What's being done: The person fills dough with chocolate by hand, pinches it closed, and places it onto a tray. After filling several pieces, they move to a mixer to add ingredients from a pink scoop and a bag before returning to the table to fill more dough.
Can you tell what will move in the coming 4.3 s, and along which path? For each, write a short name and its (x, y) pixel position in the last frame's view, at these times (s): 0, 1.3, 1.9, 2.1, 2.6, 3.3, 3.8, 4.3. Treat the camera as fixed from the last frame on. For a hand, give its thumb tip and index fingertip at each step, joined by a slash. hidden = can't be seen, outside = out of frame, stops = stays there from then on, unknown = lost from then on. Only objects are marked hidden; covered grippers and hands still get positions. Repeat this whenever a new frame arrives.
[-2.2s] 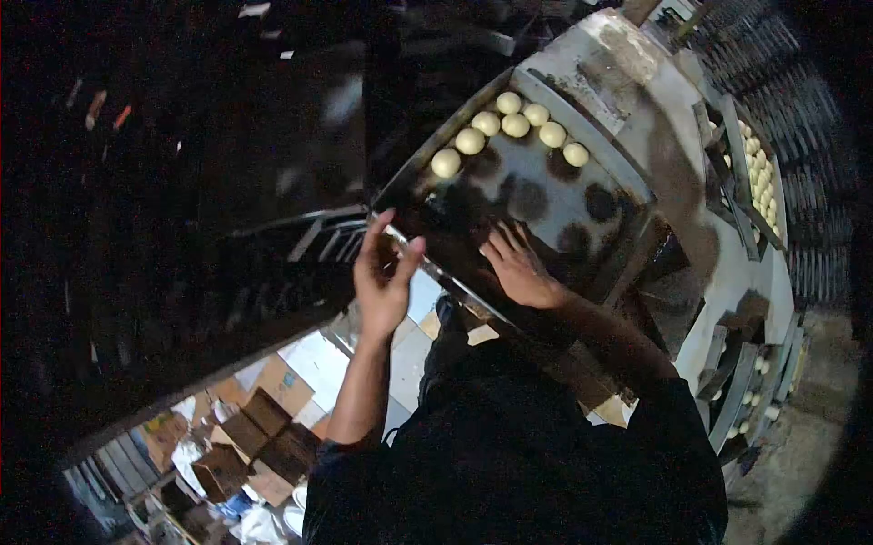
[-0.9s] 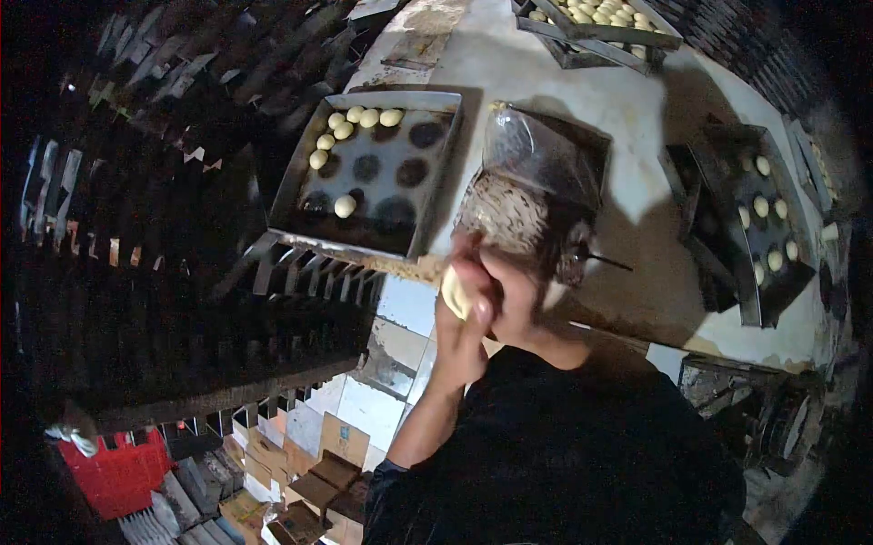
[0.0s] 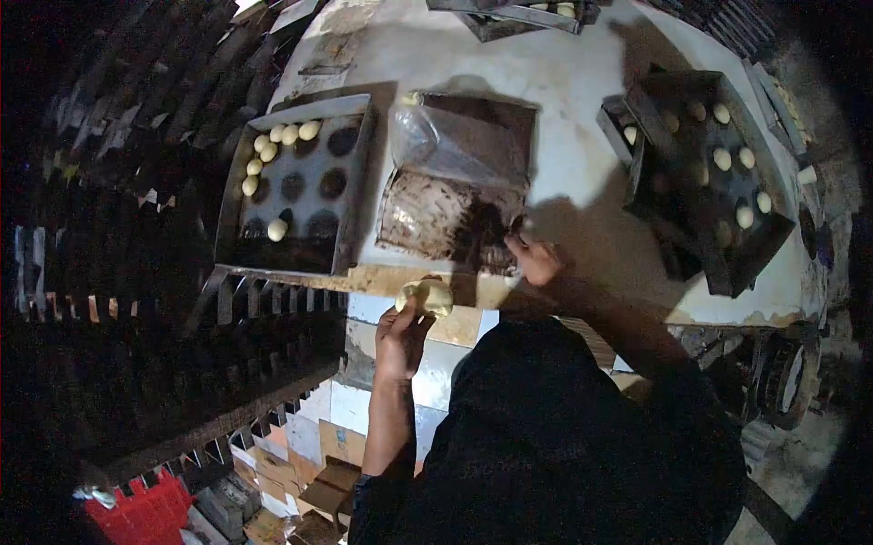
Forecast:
pale dough ball: (424, 296) (486, 230) (365, 319) (321, 375) (282, 436) (236, 248) (253, 230) (279, 191)
thin dark-handled spoon: (518, 230) (507, 228) (536, 229) stops
left hand: (407, 302)/(419, 298) (460, 228)/(477, 224) (393, 335)/(357, 305) (355, 400)/(300, 375) (317, 430)/(274, 417) (251, 256)/(216, 228) (275, 221)/(274, 218) (221, 225)/(220, 219)
right hand: (515, 247)/(525, 228) (520, 230)/(512, 228) (373, 340)/(375, 312) (334, 392)/(329, 372) (296, 454)/(274, 429) (265, 251)/(244, 235) (237, 227)/(223, 213) (275, 207)/(267, 184)

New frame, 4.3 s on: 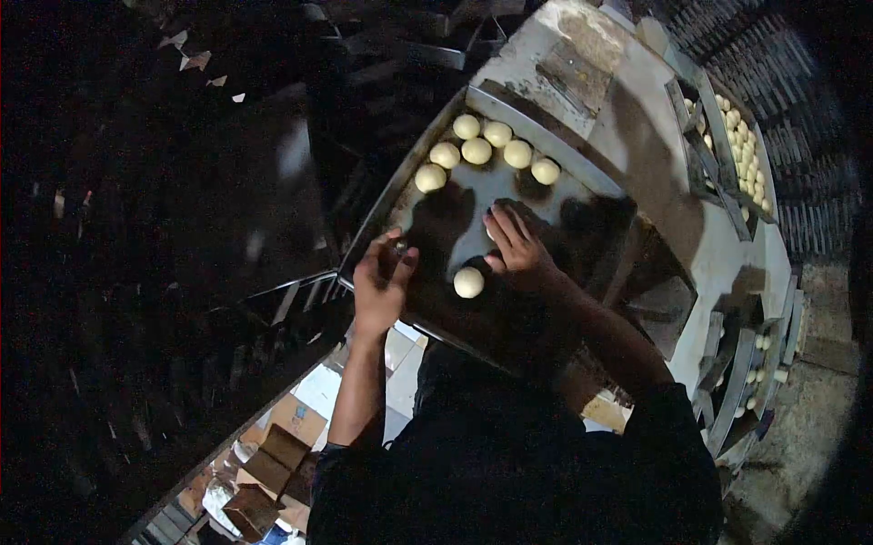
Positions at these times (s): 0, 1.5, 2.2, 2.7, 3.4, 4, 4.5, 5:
pale dough ball: (430, 177) (585, 469) (596, 444) (623, 399) (638, 389) (636, 411) outside outside
thin dark-handled spoon: (658, 385) (658, 385) (650, 373) (648, 365) (652, 385) stops
left hand: (419, 255)/(405, 232) (613, 495)/(613, 483) (606, 459)/(609, 446) (634, 412)/(635, 404) (650, 393)/(646, 385) (637, 425)/(638, 406) outside outside
right hand: (488, 257)/(491, 218) (624, 478)/(623, 467) (644, 393)/(647, 378) (650, 385)/(650, 382) (671, 400)/(666, 391) (658, 435)/(656, 424) outside outside

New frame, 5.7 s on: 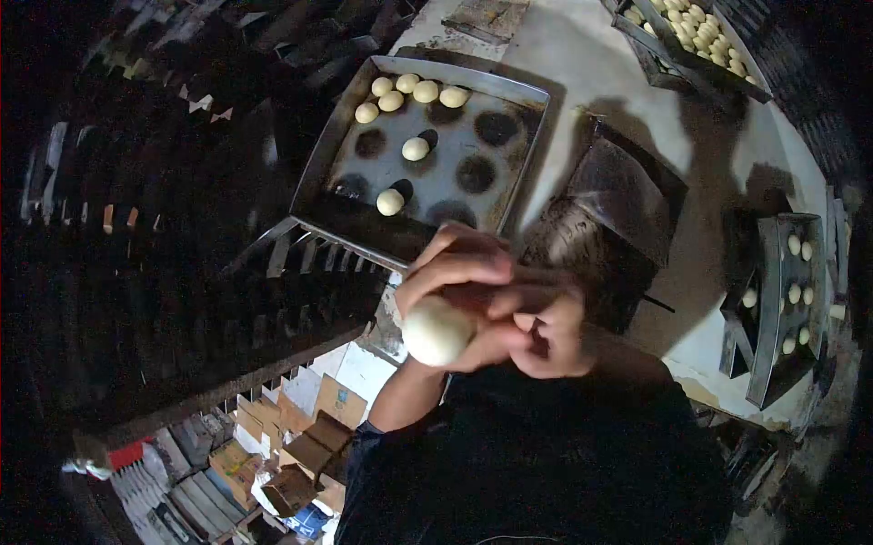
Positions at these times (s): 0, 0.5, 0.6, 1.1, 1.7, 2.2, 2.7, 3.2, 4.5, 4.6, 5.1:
pale dough ball: (438, 331) (428, 227) (446, 172) (470, 161) stops
pale dough ball: (367, 113) (367, 113) (367, 113) (367, 113) (519, 217) (507, 296) (514, 389) (516, 340) (588, 295) (573, 299) (435, 436)
thin dark-handled spoon: (656, 302) (656, 302) (656, 302) (656, 302) (656, 302) (656, 302) (656, 302) (626, 297) (657, 307) stops
left hand: (534, 348)/(504, 268) (436, 230)/(445, 224) (415, 216)/(417, 196) (364, 123)/(368, 122) (539, 205)/(506, 129) (561, 338)/(553, 284) (494, 417)/(511, 414) (521, 366)/(536, 352) (596, 310)/(606, 295) (570, 328)/(588, 302) (430, 508)/(422, 450)
right hand: (490, 327)/(482, 313) (409, 221)/(411, 197) (434, 184)/(437, 153) (451, 169)/(451, 130) (542, 208)/(541, 167) (560, 337)/(561, 325) (532, 410)/(517, 391) (629, 315)/(634, 295) (643, 329)/(636, 321) (646, 324)/(638, 314) (455, 500)/(458, 498)

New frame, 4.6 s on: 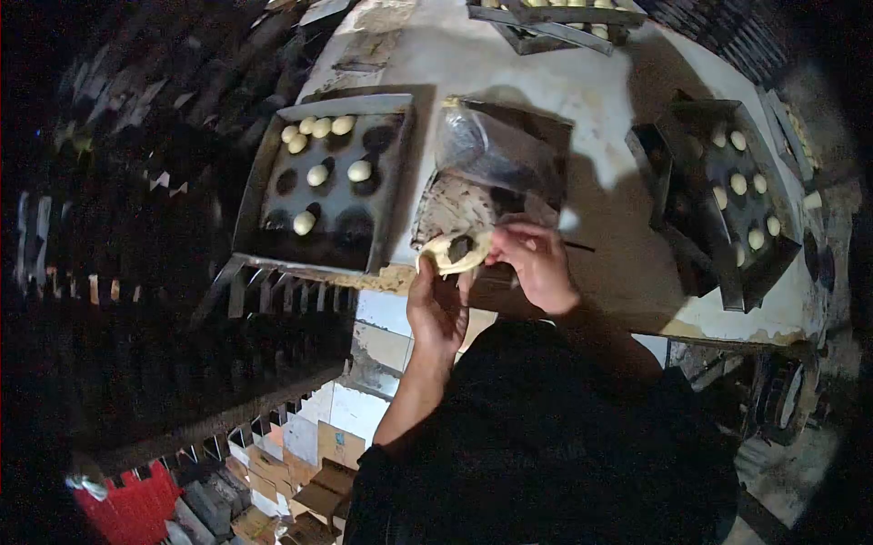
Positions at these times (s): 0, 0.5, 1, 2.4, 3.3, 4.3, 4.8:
pale dough ball: (454, 251) (336, 399) (333, 395) (341, 221) hidden (344, 219) (344, 219)
pale dough ball: (297, 143) (297, 143) (297, 143) (297, 143) (357, 141) (395, 348) (453, 339)
thin dark-handled spoon: (576, 245) (576, 245) (576, 245) (576, 245) (576, 245) (576, 245) (548, 238)
left hand: (417, 257)/(442, 237) (310, 446)/(300, 388) (333, 398)/(267, 373) (268, 246)/(262, 229) (350, 143)/(322, 110) (389, 356)/(411, 351) (429, 342)/(447, 332)
right hand: (502, 234)/(493, 230) (327, 434)/(318, 422) (306, 423)/(287, 399) (336, 235)/(329, 213) (380, 169)/(386, 164) (398, 329)/(394, 316) (564, 260)/(561, 234)

